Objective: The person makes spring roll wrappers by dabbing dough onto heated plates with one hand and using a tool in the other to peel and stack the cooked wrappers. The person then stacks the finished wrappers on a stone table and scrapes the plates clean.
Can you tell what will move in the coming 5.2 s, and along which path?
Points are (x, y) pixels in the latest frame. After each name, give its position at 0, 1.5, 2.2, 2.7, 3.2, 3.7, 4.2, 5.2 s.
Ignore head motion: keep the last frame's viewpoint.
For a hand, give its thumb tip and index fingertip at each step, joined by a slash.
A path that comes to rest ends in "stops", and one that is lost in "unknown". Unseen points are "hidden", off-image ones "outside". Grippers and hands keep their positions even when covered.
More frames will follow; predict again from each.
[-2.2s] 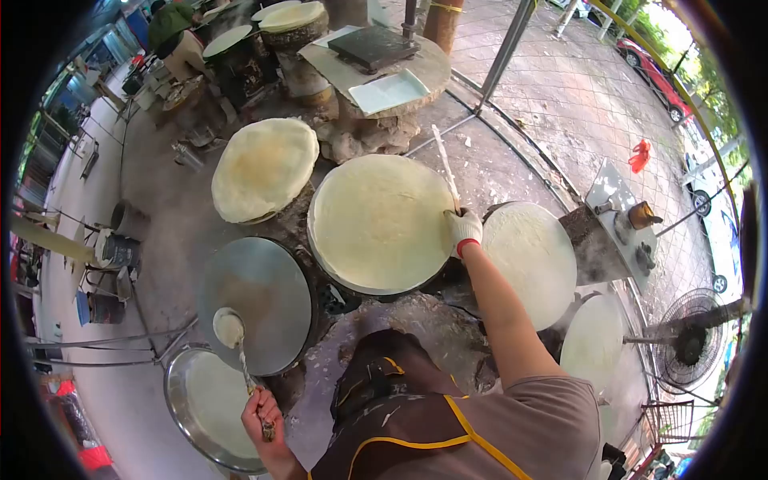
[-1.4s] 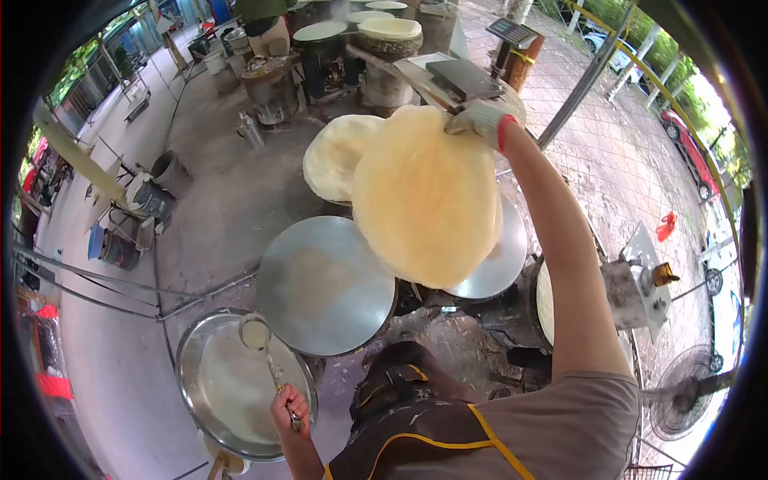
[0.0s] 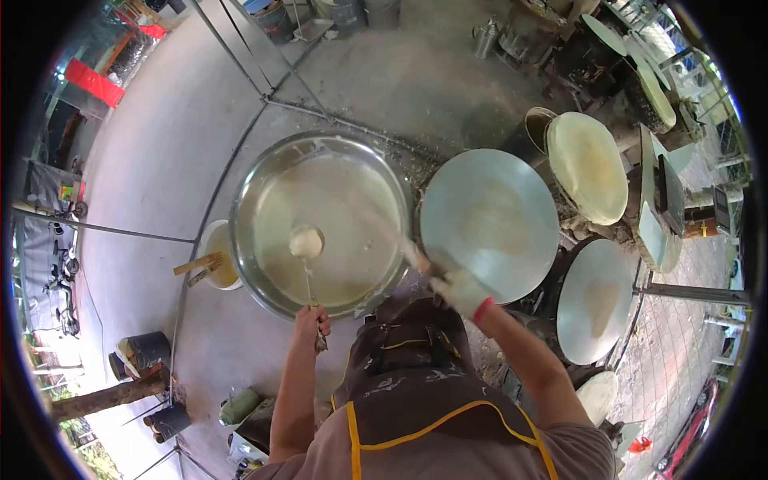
long-handled metal ladle: (310, 276) (493, 331) (630, 345) (626, 293) (623, 277) (616, 260) (604, 269) (584, 268)
long wooden spreading blade: (414, 254) (507, 325) (598, 375) (603, 357) (611, 325) (608, 343) (614, 310) (621, 313)
left hand: (319, 306)/(320, 310) (461, 362)/(448, 368) (604, 364)/(605, 359) (601, 296)/(605, 291) (598, 275)/(605, 268) (581, 249)/(601, 246) (567, 267)/(588, 260) (561, 314)/(559, 310)
right hand: (433, 282)/(434, 279) (507, 345)/(513, 322) (588, 384)/(591, 379) (592, 366)/(591, 365) (604, 336)/(602, 332) (604, 348)/(604, 344) (610, 325)/(605, 320) (621, 326)/(615, 322)

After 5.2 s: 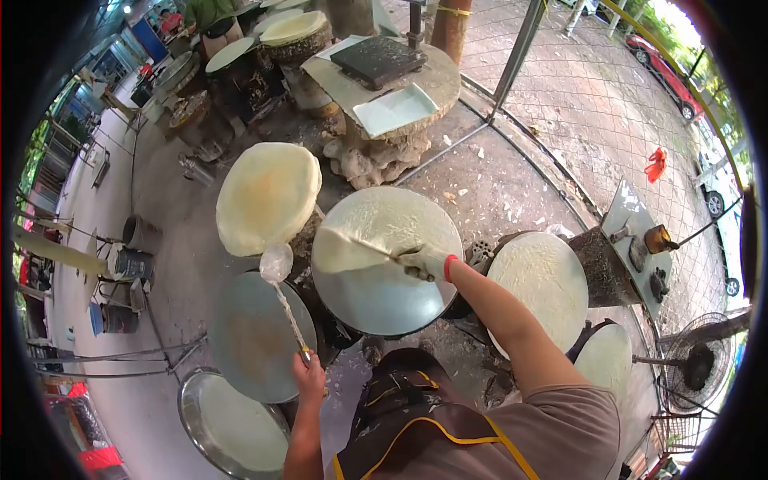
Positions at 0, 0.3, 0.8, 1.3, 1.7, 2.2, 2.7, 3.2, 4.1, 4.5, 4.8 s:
long-handled metal ladle: (288, 310) (338, 338) (359, 355) (340, 364) (233, 375) (217, 403) (258, 412) (336, 416) (322, 395) (358, 396) (370, 392)
long wooden spreading blade: (386, 254) (439, 253) (416, 257) (435, 317) (345, 339) (373, 344) (372, 355) (446, 315) (447, 323) (439, 294) (435, 294)
left hand: (314, 357)/(312, 356) (350, 393)/(340, 385) (371, 409)/(361, 400) (348, 413)/(340, 406) (259, 428)/(260, 422) (243, 445)/(242, 438) (278, 453)/(277, 442) (355, 459)/(358, 448) (317, 462)/(325, 452) (355, 430)/(360, 429) (371, 427)/(372, 429)
right hand: (402, 261)/(398, 262) (455, 260)/(448, 259) (430, 271)/(424, 270) (454, 333)/(449, 329) (348, 359)/(351, 351) (363, 356)/(370, 351) (379, 382)/(382, 376) (451, 333)/(452, 332) (444, 333)/(445, 323) (448, 311)/(445, 301) (450, 307)/(445, 299)

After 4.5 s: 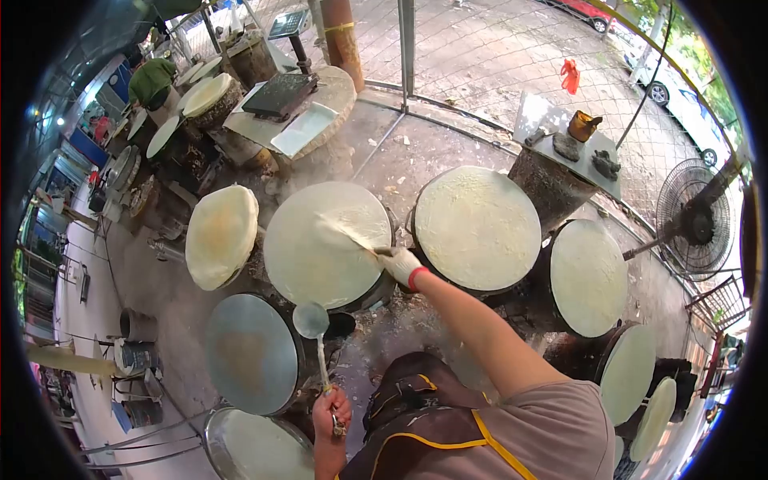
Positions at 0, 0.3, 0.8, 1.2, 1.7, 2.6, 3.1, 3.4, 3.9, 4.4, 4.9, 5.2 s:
long-handled metal ladle: (320, 354) (330, 348) (322, 300) (296, 304) (226, 365) (215, 353) (204, 367) (203, 378) (211, 396) (204, 418) (232, 468) outside
long wooden spreading blade: (366, 246) (366, 249) (377, 290) (389, 270) (346, 306) (268, 354) (249, 349) (244, 348) (226, 359) (233, 361) (229, 342) (247, 335)
left hand: (330, 391)/(334, 388) (344, 384)/(346, 385) (351, 326)/(344, 325) (320, 357)/(320, 361) (266, 405)/(267, 401) (230, 384)/(223, 379) (222, 395)/(212, 390) (219, 415)/(206, 401) (228, 434)/(214, 420) (235, 448)/(224, 444) (240, 469)/(243, 467) outside
right hand: (379, 257)/(377, 252) (382, 255)/(379, 252) (389, 302)/(385, 304) (394, 277)/(390, 269) (363, 321)/(357, 309) (270, 365)/(275, 355) (253, 358)/(255, 353) (250, 358)/(254, 352) (236, 367)/(237, 362) (246, 360)/(245, 357) (233, 348)/(237, 349) (253, 340)/(258, 340)

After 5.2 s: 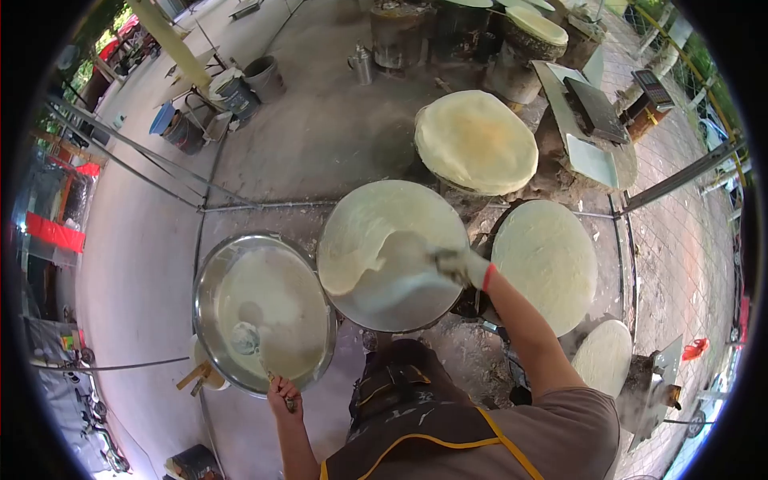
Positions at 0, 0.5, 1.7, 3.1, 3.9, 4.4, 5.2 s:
long-handled metal ladle: (262, 362) (280, 380) (222, 379) (305, 411) (308, 394) (295, 386) (360, 392)
long wooden spreading blade: (432, 254) (443, 229) (342, 344) (436, 341) (464, 285) (433, 305) (446, 293)
left hand: (274, 375)/(275, 380) (291, 393)/(292, 399) (226, 406)/(229, 406) (315, 436)/(314, 432) (321, 426)/(319, 423) (315, 439)/(311, 434) (363, 427)/(361, 430)
right hand: (436, 267)/(433, 268) (449, 243)/(445, 245) (332, 360)/(337, 355) (438, 363)/(439, 358) (466, 303)/(470, 294) (435, 326)/(438, 314) (452, 301)/(451, 294)

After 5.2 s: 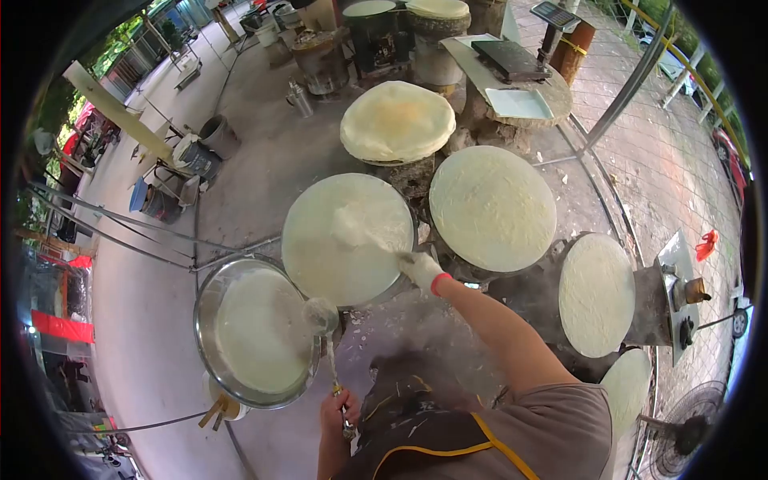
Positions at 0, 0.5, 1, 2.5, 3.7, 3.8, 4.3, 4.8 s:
long-handled metal ladle: (330, 354) (317, 304) (273, 319) outside outside outside outside outside
long wooden spreading blade: (394, 251) (407, 274) (373, 312) outside outside outside outside outside
thin round spring roll wrapper: (626, 386) (626, 386) (626, 386) (567, 471) outside outside outside outside
left hand: (342, 391)/(342, 395) (339, 336)/(336, 344) (284, 360)/(280, 369) outside outside outside outside outside
right hand: (400, 255)/(401, 252) (412, 299)/(410, 294) (370, 318)/(376, 310) outside outside outside outside outside

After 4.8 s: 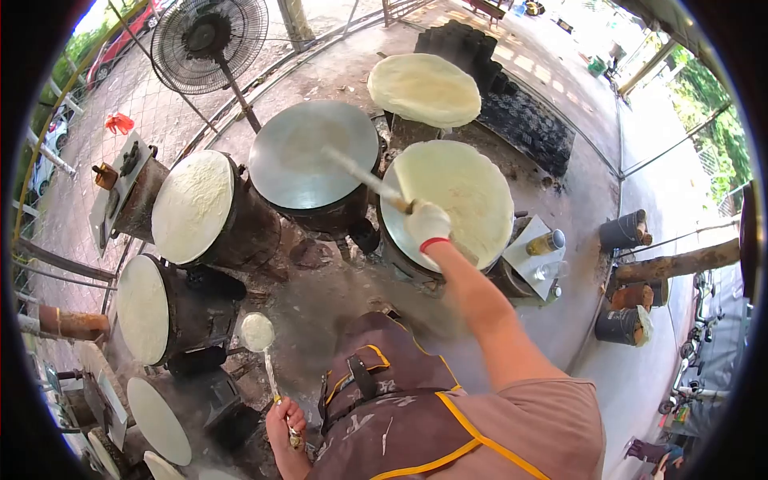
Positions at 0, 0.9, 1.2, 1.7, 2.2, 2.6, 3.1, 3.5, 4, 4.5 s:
long-handled metal ladle: (269, 370) (283, 330) (286, 297) (284, 293) (276, 430) outside outside hidden outside (422, 380)
long wooden spreading blade: (390, 194) (510, 44) (493, 64) (491, 92) (344, 180) outside outside outside outside (465, 357)
thin round spring roll wrapper: (456, 202) (465, 66) (428, 39) (438, 68) hidden hidden hidden hidden hidden hidden
thin round spring roll wrapper: hidden (468, 75) (418, 50) (424, 93) stops
left hand: (282, 399)/(284, 404) (300, 356)/(301, 367) (304, 327)/(305, 346) (305, 323)/(309, 335) (315, 444)/(322, 437) outside outside outside outside (439, 409)/(438, 411)
right hand: (410, 211)/(416, 209) (472, 8)/(474, 11) (479, 61)/(480, 65) (477, 104)/(480, 109) (345, 197)/(343, 182) outside outside outside outside (497, 354)/(482, 346)

